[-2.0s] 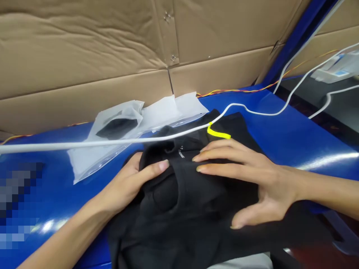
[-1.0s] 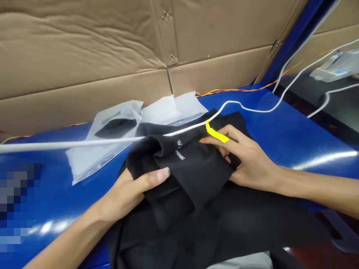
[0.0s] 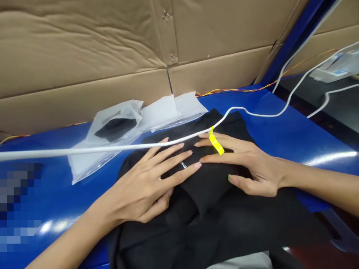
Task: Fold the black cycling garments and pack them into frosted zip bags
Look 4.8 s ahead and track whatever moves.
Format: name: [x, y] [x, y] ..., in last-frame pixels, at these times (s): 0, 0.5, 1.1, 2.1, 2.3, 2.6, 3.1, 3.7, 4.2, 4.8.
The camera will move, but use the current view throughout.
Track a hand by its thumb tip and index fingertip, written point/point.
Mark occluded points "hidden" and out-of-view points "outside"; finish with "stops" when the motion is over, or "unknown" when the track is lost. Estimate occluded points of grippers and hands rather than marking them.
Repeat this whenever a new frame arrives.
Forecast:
black garment with white logo: [194, 176] [198, 173] [201, 166] [203, 166] [199, 169] [189, 171] [193, 168] [195, 164] stops
left hand: [167, 190]/[204, 170] [180, 199]/[206, 176] [191, 219]/[208, 174] [191, 195]/[196, 167] [188, 189]/[178, 175] [184, 182]/[185, 155] [189, 190]/[189, 157] [179, 175]/[194, 154] [145, 145]/[138, 149] [141, 145]/[130, 154]
right hand: [226, 179]/[203, 166] [210, 166]/[225, 158] [212, 158]/[210, 131] [224, 172]/[199, 156] [225, 178]/[208, 170] [221, 190]/[202, 193] [212, 186]/[200, 189] [218, 172]/[206, 173] [225, 166]/[217, 169] [225, 167]/[218, 169]

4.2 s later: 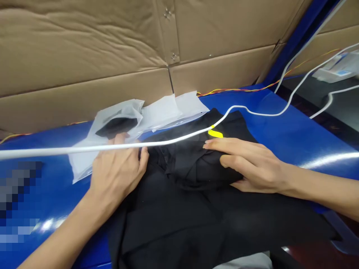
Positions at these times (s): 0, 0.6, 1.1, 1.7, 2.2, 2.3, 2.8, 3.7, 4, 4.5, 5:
black garment with white logo: [197, 164] [198, 165] [199, 166] [193, 187] [190, 190] [191, 190] [189, 187] [192, 199] [188, 192] [189, 192] [191, 187]
frosted ROCKBROS zip bag: [98, 152] [97, 152] [104, 154] [162, 142] [166, 141] [167, 142] [173, 139] [179, 140] [179, 142] [180, 141] [181, 139]
left hand: [145, 145]/[139, 148] [142, 145]/[130, 153] [138, 142]/[141, 131] [164, 162]/[180, 151] [158, 166]/[184, 154] [158, 169]/[189, 154] [155, 165]/[190, 149] [178, 171]/[190, 155] [179, 175]/[193, 154] [180, 178]/[196, 153] [181, 185]/[195, 149]
right hand: [227, 167]/[218, 170] [226, 168]/[219, 169] [224, 169]/[218, 170] [233, 185]/[232, 197] [218, 192]/[208, 192] [217, 195]/[209, 192] [215, 186]/[205, 190] [226, 192]/[214, 211] [216, 197]/[212, 207] [211, 182]/[209, 189] [214, 174]/[206, 180]

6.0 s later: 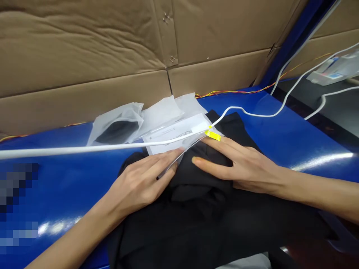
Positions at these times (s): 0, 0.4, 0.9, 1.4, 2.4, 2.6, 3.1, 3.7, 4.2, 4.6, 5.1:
black garment with white logo: [197, 176] [199, 174] [200, 173] [199, 163] [195, 158] [193, 159] [193, 158] [192, 158] [190, 158] [184, 162] [180, 161]
frosted ROCKBROS zip bag: [176, 138] [177, 138] [178, 139] [180, 138] [180, 137] [181, 137] [181, 137] [182, 140] [185, 144] [182, 148] [177, 149]
left hand: [169, 172]/[184, 163] [167, 170]/[180, 169] [167, 172]/[174, 179] [172, 172]/[192, 158] [174, 173]/[174, 178] [175, 172]/[171, 183] [176, 170]/[169, 185] [181, 176]/[166, 192] [182, 178]/[171, 193] [180, 177]/[196, 169] [163, 159]/[180, 144]
right hand: [225, 161]/[192, 160] [228, 159]/[196, 157] [228, 172]/[199, 157] [226, 159]/[189, 170] [211, 174]/[206, 165] [206, 177]/[201, 159] [207, 181]/[193, 165] [210, 166]/[202, 160] [211, 165]/[200, 150] [217, 162]/[196, 156] [212, 172]/[194, 168]

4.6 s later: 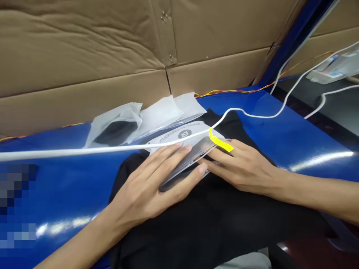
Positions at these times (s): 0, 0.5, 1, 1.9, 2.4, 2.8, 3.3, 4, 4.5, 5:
black garment with white logo: [183, 163] [179, 162] [138, 129] [109, 113] stops
frosted ROCKBROS zip bag: [182, 148] [176, 149] [135, 119] [105, 112] stops
black garment with orange logo: [210, 226] [210, 226] [210, 226] [210, 226] [210, 226] [210, 226] [210, 213] [201, 207] [193, 168] [192, 160]
left hand: [179, 177]/[195, 169] [162, 160]/[179, 145] [116, 129]/[122, 117] [123, 132]/[103, 94] [188, 234]/[180, 211] [171, 256]/[173, 236] [174, 250]/[191, 243] [166, 199]/[163, 227] [137, 166]/[151, 152] [145, 149]/[150, 149]
right hand: [217, 162]/[195, 156] [212, 172]/[193, 168] [213, 171]/[195, 169] [209, 180]/[193, 163] [211, 178]/[203, 167] [250, 265]/[239, 218] [234, 212]/[243, 219] [227, 192]/[218, 193] [265, 119]/[219, 135] [222, 131]/[217, 128]

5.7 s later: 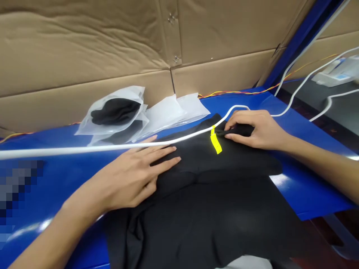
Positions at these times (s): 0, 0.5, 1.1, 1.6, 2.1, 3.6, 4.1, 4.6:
black garment with orange logo: [196, 158] [196, 165] [202, 183] [194, 181] [182, 173] [186, 162] [188, 161] [191, 163]
left hand: [155, 177]/[182, 162] [181, 194]/[198, 167] [203, 237]/[202, 168] [197, 186]/[194, 158] [161, 152]/[152, 157] [159, 150]/[158, 154] [162, 151]/[164, 125] [178, 176]/[186, 145]
right hand: [225, 137]/[227, 136] [228, 156]/[221, 145] [226, 181]/[201, 163] [218, 201]/[188, 155] [208, 197]/[189, 157] [228, 155]/[201, 139] [218, 167]/[199, 144] [209, 151]/[215, 141]

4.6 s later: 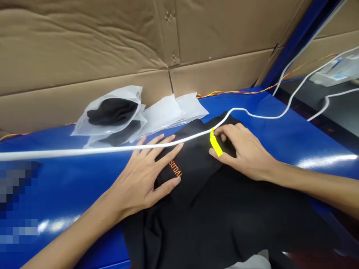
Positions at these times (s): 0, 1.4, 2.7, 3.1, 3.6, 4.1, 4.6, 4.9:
black garment with orange logo: [190, 163] [189, 161] [179, 168] [195, 163] [197, 162] [197, 161] [196, 164] [194, 176]
left hand: [176, 177]/[184, 145] [174, 166]/[178, 131] [155, 171]/[182, 147] [176, 172]/[186, 145] [185, 172]/[191, 147] [186, 174]/[192, 150] [167, 151]/[167, 133] [162, 145]/[161, 128]
right hand: [208, 151]/[214, 141] [210, 182]/[188, 166] [214, 180]/[190, 176] [206, 192]/[207, 145] [217, 164]/[197, 153] [219, 161]/[194, 153] [222, 165]/[206, 156] [228, 176]/[207, 171]

